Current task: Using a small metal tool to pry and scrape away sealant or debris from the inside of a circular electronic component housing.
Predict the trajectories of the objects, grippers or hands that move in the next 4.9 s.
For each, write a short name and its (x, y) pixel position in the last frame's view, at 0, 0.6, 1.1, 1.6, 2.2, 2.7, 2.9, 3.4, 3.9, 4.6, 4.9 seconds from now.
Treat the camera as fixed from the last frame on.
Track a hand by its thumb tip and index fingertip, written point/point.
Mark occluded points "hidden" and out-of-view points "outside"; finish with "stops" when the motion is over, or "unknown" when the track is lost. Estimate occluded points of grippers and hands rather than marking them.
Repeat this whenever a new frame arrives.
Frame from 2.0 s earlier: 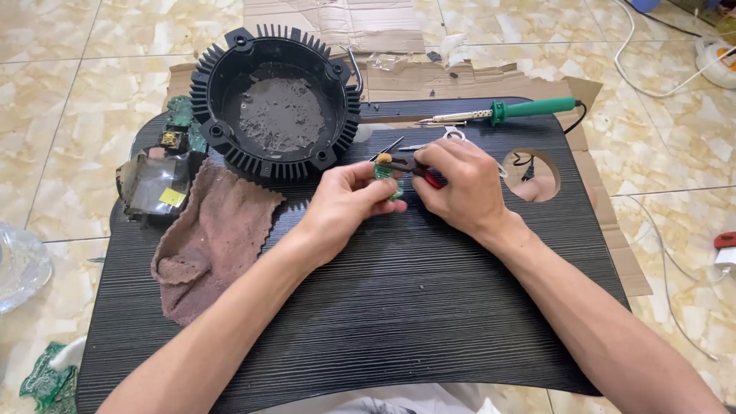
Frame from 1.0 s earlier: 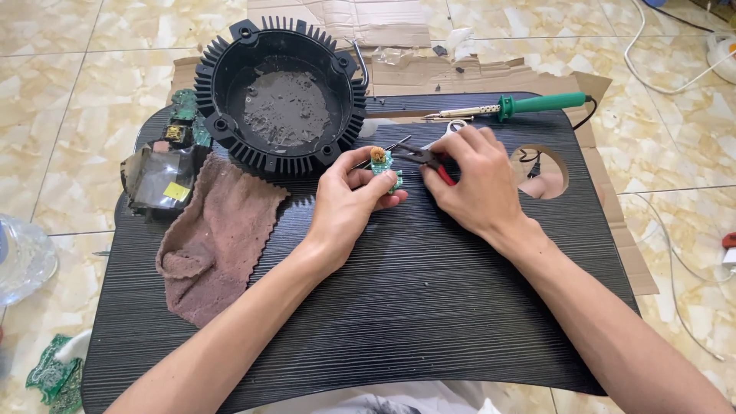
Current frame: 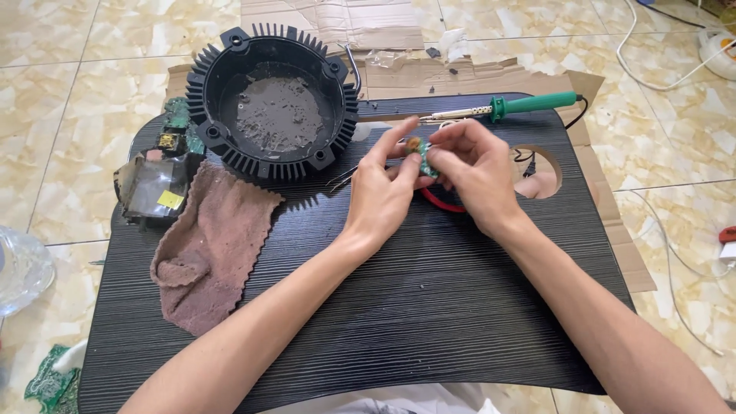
small green circuit board with orange coil: (423, 158) (480, 133) stops
metal tweezers: (345, 177) (345, 177) (345, 177) (351, 217) (331, 223) (334, 141) (330, 159) (319, 184) (326, 190) (307, 183) (304, 197)
round black finned housing: (274, 103) (274, 103) (274, 103) (280, 104) (323, 128) (353, 139) (351, 139) (357, 140) stops
dark gray sealant sheet: (278, 114) (278, 114) (278, 114) (278, 114) (314, 138) (338, 151) (336, 153) (330, 149) (335, 142) (333, 136) (334, 134)
left hand: (413, 158)/(418, 117) (418, 219)/(424, 199) (305, 156)/(310, 145) (245, 146)/(188, 105) (282, 161)/(244, 102) (310, 152)/(294, 103) (307, 139)/(289, 101) (303, 129)/(295, 104) (307, 129)/(304, 108) (292, 158)/(296, 96) (292, 158)/(294, 93)
right hand: (433, 155)/(433, 139) (492, 136)/(487, 128) (373, 179)/(359, 166) (359, 187)/(357, 188) (380, 209)/(365, 203) (373, 168)/(362, 139) (348, 223)/(349, 133) (338, 175)/(329, 167) (337, 178)/(339, 171) (325, 176)/(323, 169) (324, 181)/(319, 178)

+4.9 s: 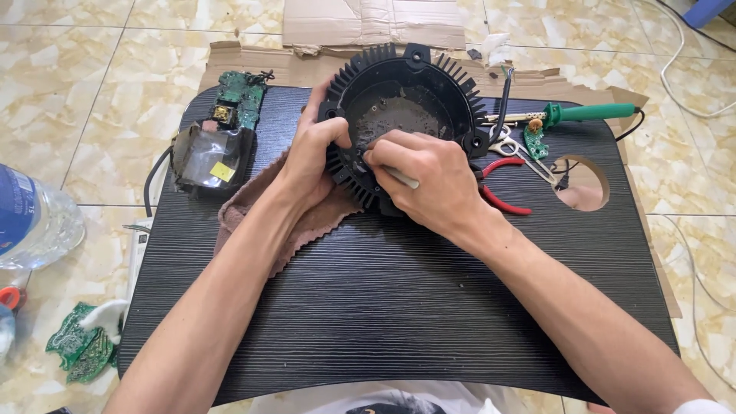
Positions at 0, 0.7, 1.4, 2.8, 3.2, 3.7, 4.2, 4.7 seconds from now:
metal tweezers: (397, 175) (430, 144) (426, 155) (414, 143) (412, 138) (414, 128) (430, 118) (409, 119)
dark gray sealant sheet: (391, 120) (384, 139) (381, 140) (382, 152) (376, 150) (372, 145) (381, 154) (378, 151)
right hand: (375, 165)/(372, 162) (406, 145)/(392, 139) (399, 144)/(398, 135) (382, 137)/(380, 136) (389, 139)/(388, 126) (382, 133)/(383, 124) (387, 129)/(392, 121) (376, 123)/(380, 107)

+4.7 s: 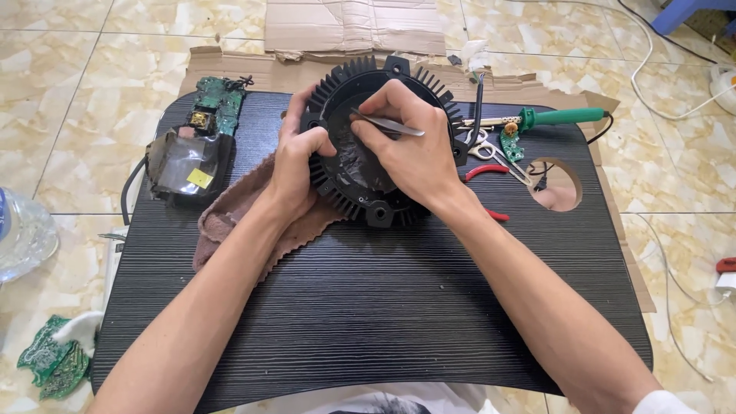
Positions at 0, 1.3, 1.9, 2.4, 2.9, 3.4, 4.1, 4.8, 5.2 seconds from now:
metal tweezers: (389, 124) (381, 137) (381, 133) (383, 131) (397, 124) (389, 122) (390, 126) (386, 134) (389, 128)
left hand: (334, 147)/(327, 80) (309, 87)/(326, 77) (303, 91)/(322, 85) (306, 91)/(323, 83) (309, 86)/(324, 81) (308, 88)/(322, 81) (315, 80)/(328, 76) (313, 86)/(325, 81) (309, 89)/(324, 82)
right hand: (356, 128)/(360, 112) (356, 137)/(354, 128) (354, 138)/(356, 125) (353, 141)/(357, 127) (358, 135)/(362, 120) (355, 131)/(357, 116) (350, 137)/(354, 126) stops

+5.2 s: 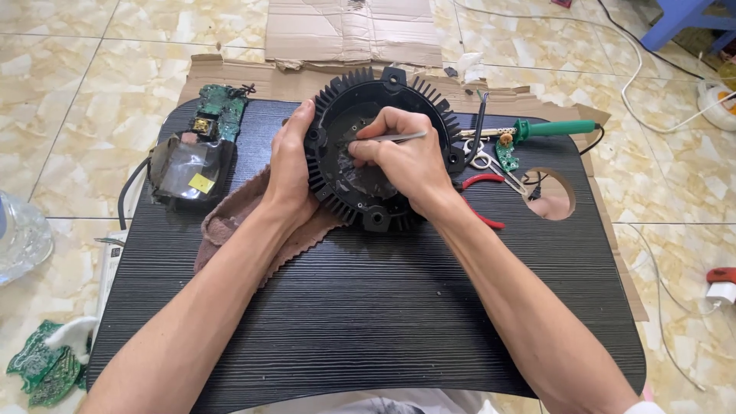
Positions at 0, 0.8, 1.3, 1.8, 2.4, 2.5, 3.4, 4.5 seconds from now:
metal tweezers: (391, 138) (382, 139) (386, 133) (388, 133) (441, 141) (451, 136) (446, 116) (442, 112)
dark gray sealant sheet: (358, 173) (353, 167) (354, 164) (358, 165) (376, 154) stops
right hand: (353, 149)/(353, 139) (352, 149)/(354, 134) (358, 142)/(358, 129) (358, 146)/(360, 131) (402, 127)/(406, 118) (419, 119)/(423, 111) (409, 115)/(406, 103) (404, 119)/(399, 108)

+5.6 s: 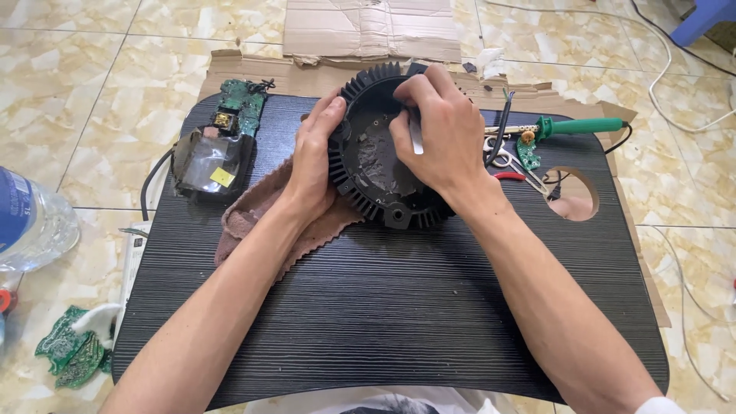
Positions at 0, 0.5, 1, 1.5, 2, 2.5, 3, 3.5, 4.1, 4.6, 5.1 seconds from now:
metal tweezers: (415, 130) (405, 134) (407, 142) (377, 152) (394, 149) (401, 152) (398, 170) (421, 167) (437, 182) (434, 212) (466, 198)
dark gray sealant sheet: (378, 155) (379, 158) (380, 159) (375, 164) (374, 162) (374, 162) (373, 158) (380, 162) (380, 166) (379, 176) (396, 175)
right hand: (404, 112)/(401, 99) (396, 104)/(397, 107) (398, 112)/(392, 113) (384, 114)/(392, 101) (383, 113)/(381, 112) (384, 123)/(381, 119) (379, 125)/(385, 132) (389, 126)/(394, 134) (399, 142)/(409, 159) (404, 158)/(411, 175) (433, 149)/(436, 165)

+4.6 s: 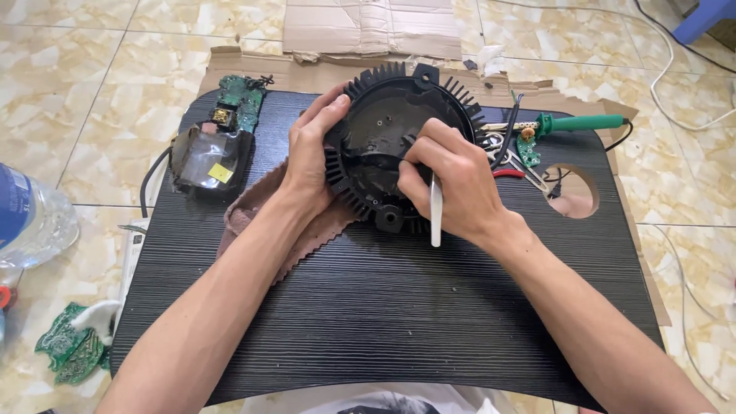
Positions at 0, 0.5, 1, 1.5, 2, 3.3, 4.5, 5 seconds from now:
metal tweezers: (436, 209) (468, 196) (401, 197) (377, 188) (379, 203) (414, 179) (433, 145) hidden
round black finned housing: (405, 147) (406, 146) (409, 144) (412, 146) (409, 144) (396, 139) (381, 148) (383, 146)
dark gray sealant sheet: (381, 173) (398, 172) (372, 161) (363, 160) (363, 169) (370, 164) (364, 160) (368, 128)
left hand: (344, 98)/(348, 85) (344, 95)/(351, 82) (350, 109)/(364, 81) (355, 114)/(365, 90) (361, 98)/(359, 94) (368, 77)/(366, 84) (338, 114)/(334, 86) (359, 124)/(356, 106)
right hand: (405, 155)/(413, 172) (436, 146)/(438, 162) (367, 159)/(379, 124) (380, 155)/(366, 147) (369, 178)/(357, 153) (390, 171)/(378, 152) (383, 150)/(362, 122) (375, 130)/(369, 114)

